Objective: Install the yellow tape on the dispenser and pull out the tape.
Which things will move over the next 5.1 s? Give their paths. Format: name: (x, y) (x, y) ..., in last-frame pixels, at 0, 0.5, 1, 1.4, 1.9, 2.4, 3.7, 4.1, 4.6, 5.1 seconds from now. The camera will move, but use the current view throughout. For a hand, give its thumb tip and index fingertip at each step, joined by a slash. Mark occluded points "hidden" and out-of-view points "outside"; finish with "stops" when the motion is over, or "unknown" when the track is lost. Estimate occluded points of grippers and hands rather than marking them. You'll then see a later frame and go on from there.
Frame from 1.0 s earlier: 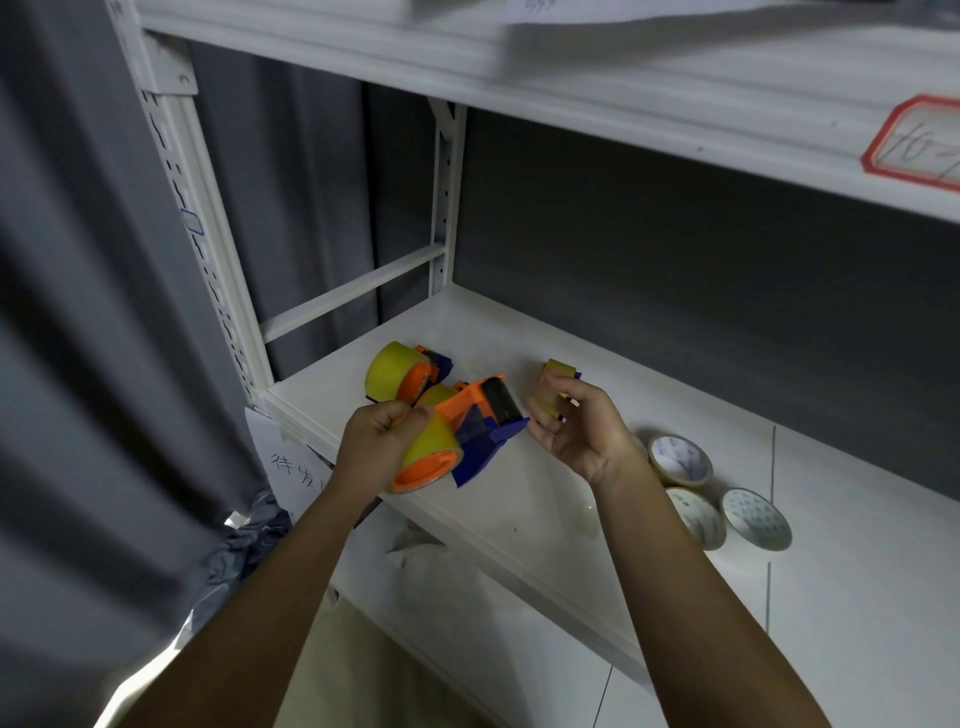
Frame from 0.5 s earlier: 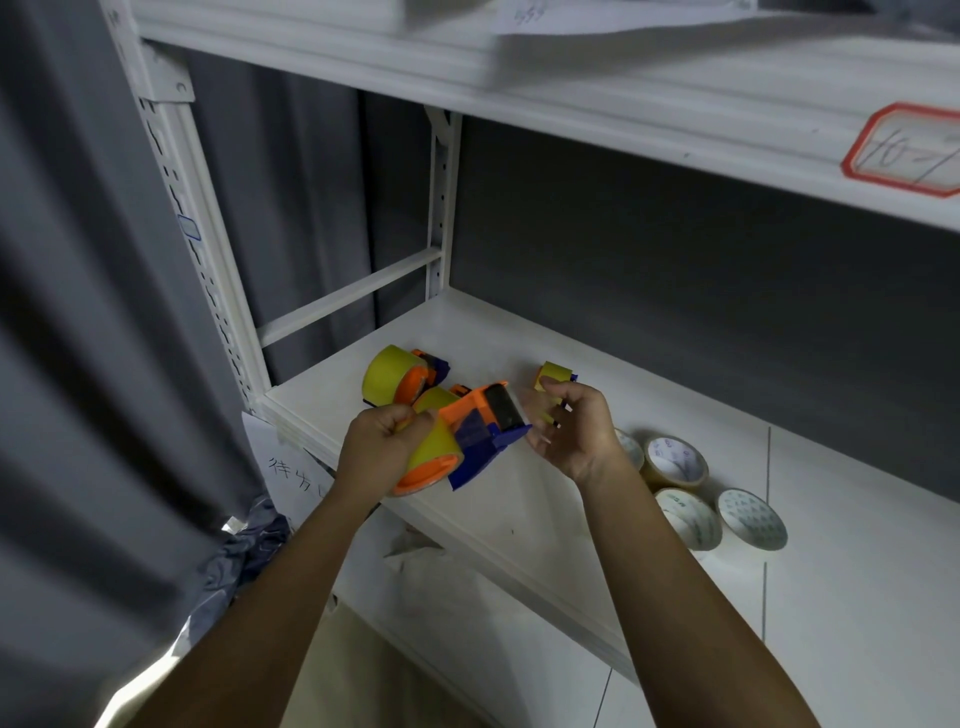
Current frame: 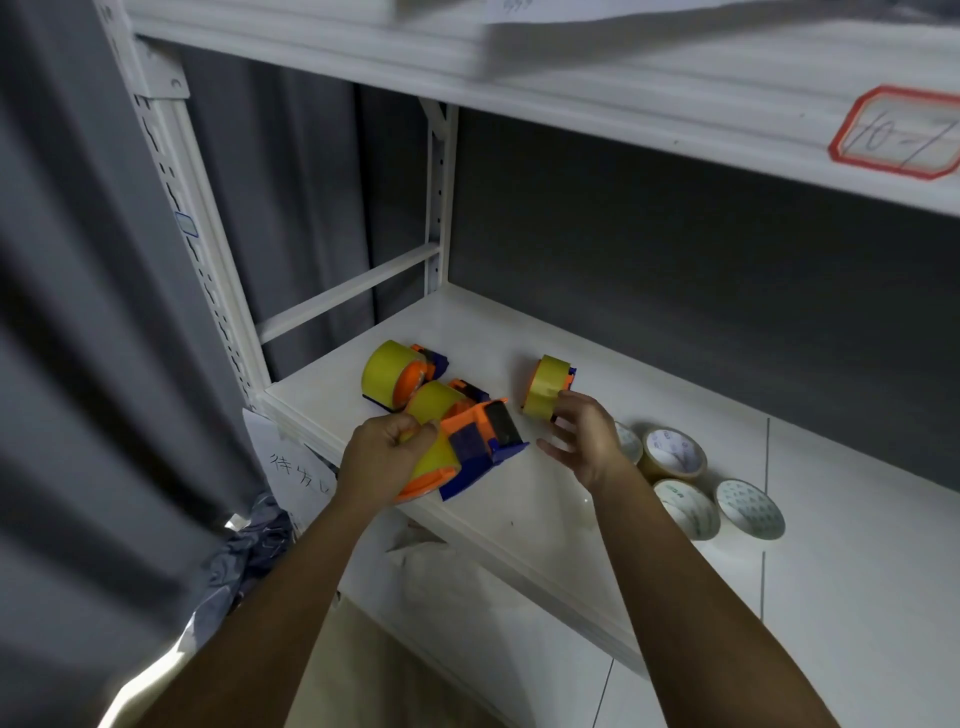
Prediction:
orange and blue tape dispenser with yellow tape roll: (453, 452) (447, 440) (449, 436) (450, 434) (449, 434) (455, 428) (514, 343) (486, 338) (484, 353) (478, 351)
left hand: (431, 419)/(421, 450) (419, 417)/(411, 454) (420, 418)/(402, 455) (419, 415)/(408, 452) (417, 414)/(409, 453) (420, 403)/(405, 442) (447, 344)/(459, 348) (420, 344)/(430, 341) (420, 349)/(430, 344) (424, 351)/(433, 346)
right hand: (554, 407)/(556, 396) (534, 392)/(523, 394) (523, 392)/(511, 394) (523, 394)/(515, 393) (512, 399)/(503, 398) (510, 409)/(504, 398) (504, 334)/(496, 341) (467, 312)/(476, 339) (482, 329)/(484, 355) (483, 335)/(501, 344)

